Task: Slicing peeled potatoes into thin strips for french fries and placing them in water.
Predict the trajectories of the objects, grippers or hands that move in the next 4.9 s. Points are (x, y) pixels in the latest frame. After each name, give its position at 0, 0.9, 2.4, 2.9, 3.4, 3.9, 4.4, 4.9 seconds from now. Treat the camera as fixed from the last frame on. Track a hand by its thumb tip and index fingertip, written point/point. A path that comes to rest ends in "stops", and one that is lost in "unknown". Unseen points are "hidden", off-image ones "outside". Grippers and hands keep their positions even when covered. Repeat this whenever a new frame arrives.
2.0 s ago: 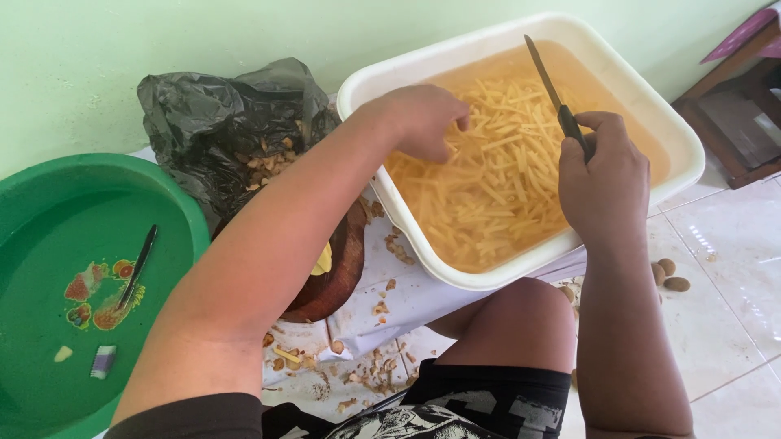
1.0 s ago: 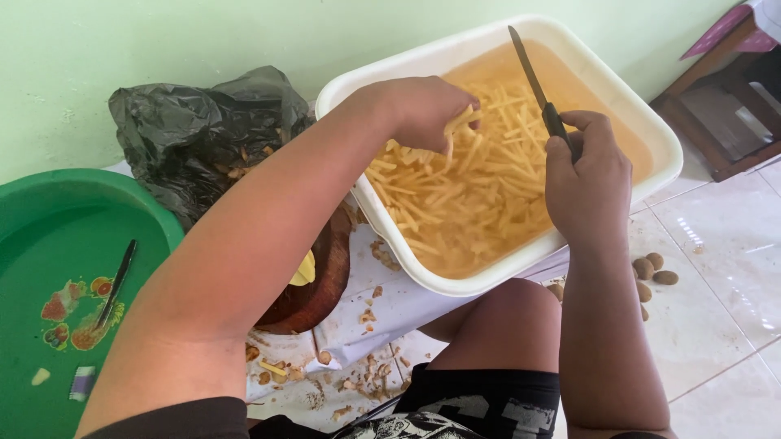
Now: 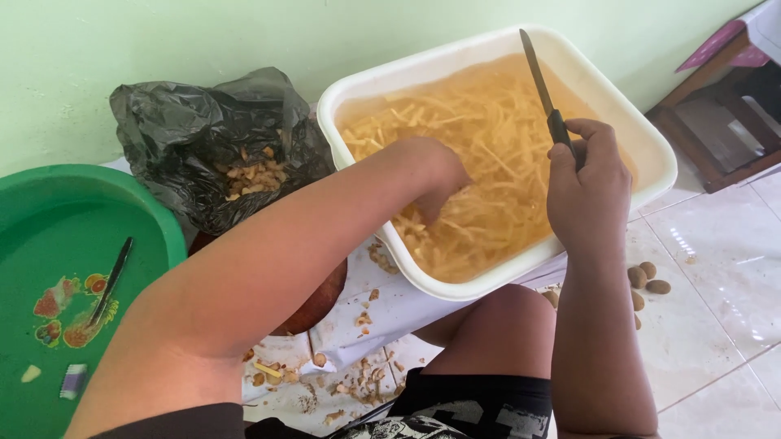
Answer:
black-handled kitchen knife: (549, 107) (550, 110) (545, 112) (546, 113) (547, 108) (428, 211) (290, 296) (293, 293)
thick potato strip: hidden (457, 150) (448, 147) (397, 176) (327, 216) (282, 291) (264, 291) (263, 291)
left hand: (427, 225)/(462, 192) (430, 131)/(467, 131) (429, 154)/(437, 144) (432, 178)/(438, 144) (310, 212)/(323, 203) (244, 305)/(268, 285) (270, 325)/(264, 300) (271, 325)/(265, 294)
right hand: (567, 153)/(569, 127) (565, 152)/(569, 131) (564, 153)/(567, 132) (563, 154)/(566, 131) (565, 152)/(566, 128) (460, 266)/(463, 231) (338, 327)/(328, 307) (345, 321)/(335, 305)

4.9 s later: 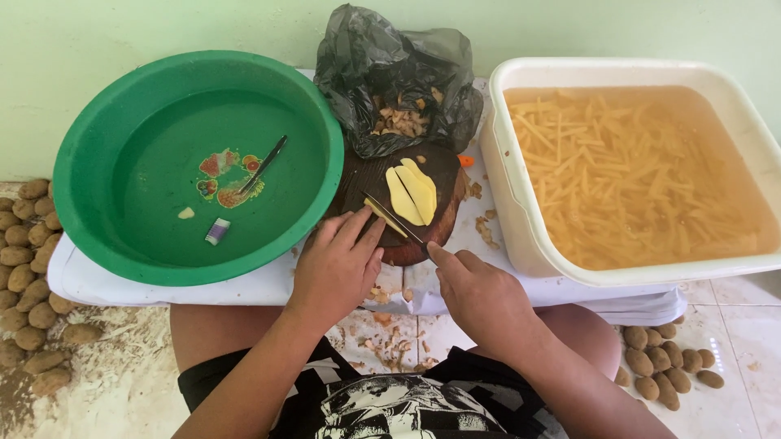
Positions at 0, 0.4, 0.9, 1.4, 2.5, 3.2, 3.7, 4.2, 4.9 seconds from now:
black-handled kitchen knife: (406, 230) (406, 229) (409, 244) (422, 234) (539, 224) (675, 166) (677, 165) (678, 165) (700, 157)
thick potato strip: (384, 218) (385, 219) (386, 217) (385, 219) (505, 169) hidden hidden hidden hidden
left hand: (382, 249)/(385, 221) (379, 248)/(382, 220) (378, 255)/(376, 220) (380, 257)/(376, 221) (500, 171)/(508, 168) (530, 184)/(529, 195) (565, 176)/(569, 180) (559, 219)/(589, 155) (626, 166)/(621, 147)
right hand: (444, 270)/(438, 254) (449, 270)/(440, 254) (441, 286)/(430, 254) (459, 261)/(447, 241) (576, 275)/(562, 234) (699, 210)/(687, 187) (704, 210)/(685, 185) (705, 205)/(688, 184) (721, 199)/(709, 183)

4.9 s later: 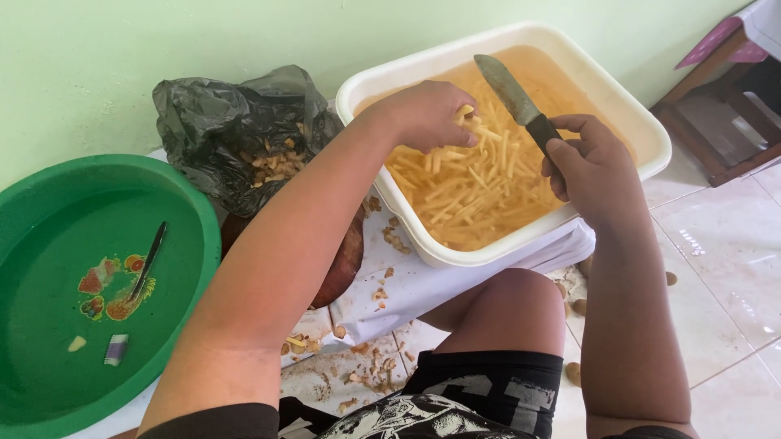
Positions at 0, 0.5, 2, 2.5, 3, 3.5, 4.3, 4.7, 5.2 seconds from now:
black-handled kitchen knife: (527, 113) (531, 111) (529, 114) (523, 118) (526, 118) (526, 117) (316, 265) (317, 267) (317, 273)
flat peeled potato slice: (305, 242) (305, 242) (305, 242) (305, 243) (308, 245) (271, 248) (297, 254) stops
left hand: (475, 140)/(472, 122) (476, 116)/(474, 120) (361, 112)/(409, 114) (308, 253)/(286, 208) (286, 252)/(278, 198) (277, 272)/(289, 273) (304, 279)/(289, 263) stops
right hand: (555, 144)/(545, 132) (558, 143)/(549, 132) (553, 145)/(547, 132) (551, 149)/(545, 134) (554, 150)/(547, 132) (546, 182)/(552, 139) (361, 311)/(343, 277) (374, 313)/(342, 279) (372, 319)/(340, 283)

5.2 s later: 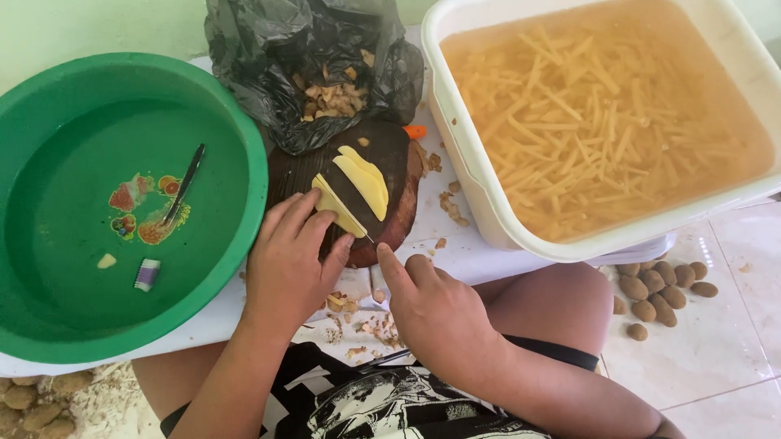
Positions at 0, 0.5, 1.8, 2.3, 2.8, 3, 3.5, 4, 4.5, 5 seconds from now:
black-handled kitchen knife: (362, 230) (360, 230) (360, 220) (365, 215) (361, 221) (362, 229) (358, 228) (364, 235) (362, 217) (362, 231)
right hand: (414, 290)/(387, 247) (416, 295)/(377, 246) (397, 284)/(383, 235) (406, 266)/(386, 230) (401, 280)/(385, 238) (402, 287)/(385, 242) (395, 290)/(376, 249) (405, 298)/(387, 254) (398, 273)/(380, 234) (396, 292)/(386, 244)

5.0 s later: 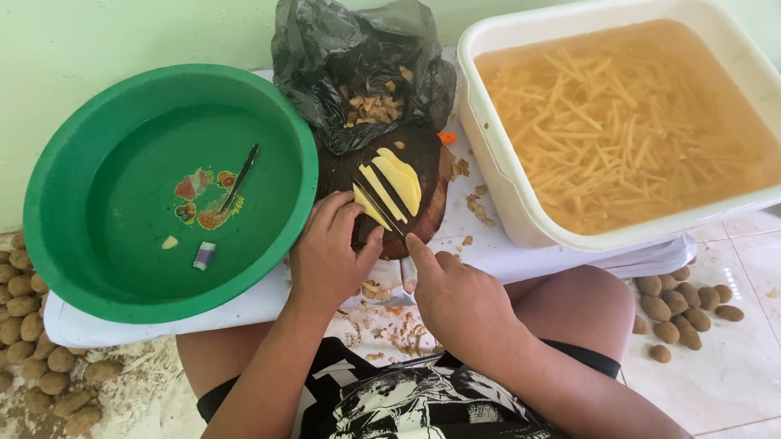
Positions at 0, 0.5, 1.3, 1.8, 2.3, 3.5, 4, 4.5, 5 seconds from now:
right hand: (424, 284)/(416, 239) (417, 292)/(413, 242) (435, 300)/(404, 248) (433, 295)/(405, 243) (435, 300)/(408, 247) (427, 301)/(405, 248) (423, 272)/(414, 238) (429, 289)/(410, 235) (427, 301)/(400, 243)

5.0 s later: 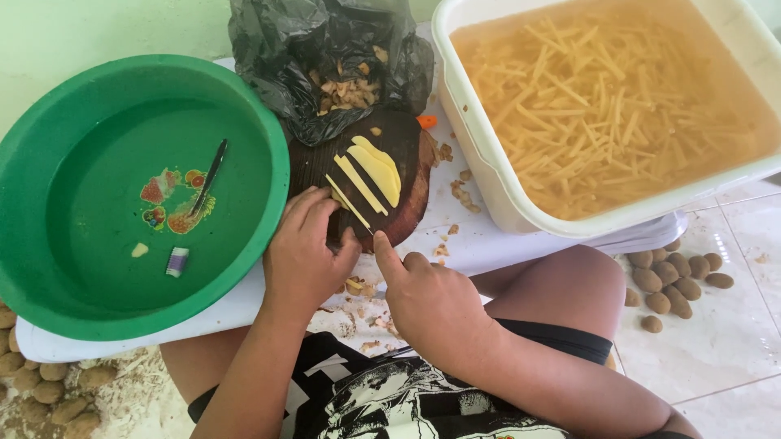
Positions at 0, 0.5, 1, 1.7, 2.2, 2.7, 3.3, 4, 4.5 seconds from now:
black-handled kitchen knife: (366, 227) (371, 219) (370, 220) (406, 197) (428, 185) (435, 180) (440, 181) (378, 216) (374, 216)
flat peeled potato slice: (355, 195) (357, 187) (347, 194) (358, 192) (369, 196) (382, 184) (375, 177) stops
flat peeled potato slice: (376, 172) (376, 172) (376, 172) (376, 172) (376, 172) (392, 176) (391, 173) (335, 209) (338, 202)
left hand: (344, 231)/(338, 200) (347, 228)/(338, 205) (348, 224)/(338, 199) (338, 199)/(346, 197) (341, 182)/(355, 179) (367, 162)/(376, 159) (372, 135)/(376, 144) (351, 219)/(343, 201) (348, 225)/(343, 202)
right hand: (415, 294)/(384, 236) (409, 272)/(398, 233) (415, 269)/(390, 235) (458, 256)/(434, 219) (466, 238)/(455, 200) (468, 229)/(463, 193) (471, 230)/(467, 195) (415, 268)/(402, 235) (408, 270)/(397, 232)

